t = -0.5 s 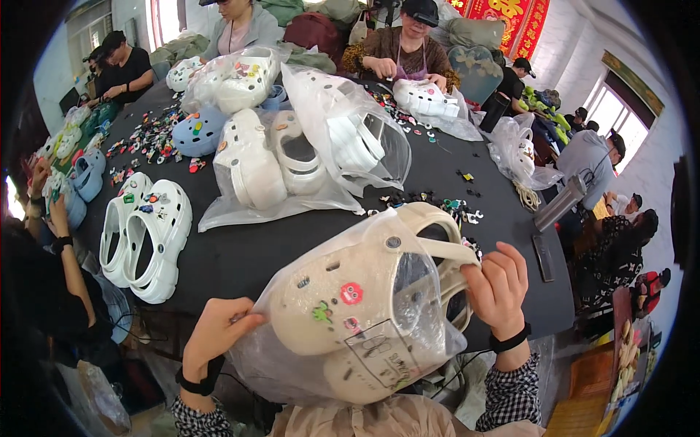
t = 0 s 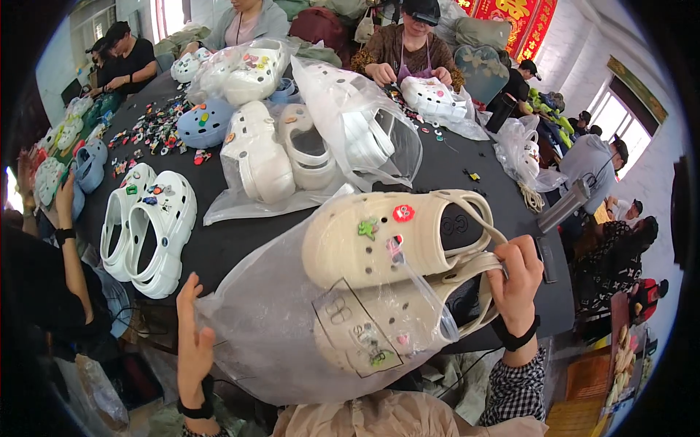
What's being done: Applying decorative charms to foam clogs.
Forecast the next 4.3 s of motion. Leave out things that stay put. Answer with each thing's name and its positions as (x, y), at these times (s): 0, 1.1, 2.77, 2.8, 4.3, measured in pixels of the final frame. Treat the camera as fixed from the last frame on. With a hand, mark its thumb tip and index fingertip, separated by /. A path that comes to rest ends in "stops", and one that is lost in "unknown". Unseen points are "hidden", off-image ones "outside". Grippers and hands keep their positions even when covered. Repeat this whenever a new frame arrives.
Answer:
pair of beige foam clogs: (388, 279) (389, 277) (328, 297) stops
translucent plastic slipper bag: (312, 317) (263, 285) (329, 355) (344, 355) (429, 331)
left hand: (212, 326)/(192, 280) (125, 330)/(138, 306) (280, 372)/(250, 327) (284, 371)/(245, 326) (328, 304)/(317, 260)
right hand: (487, 264)/(497, 256) (502, 257)/(510, 256) (381, 363)/(370, 321) (392, 353)/(378, 322) (447, 360)/(455, 339)

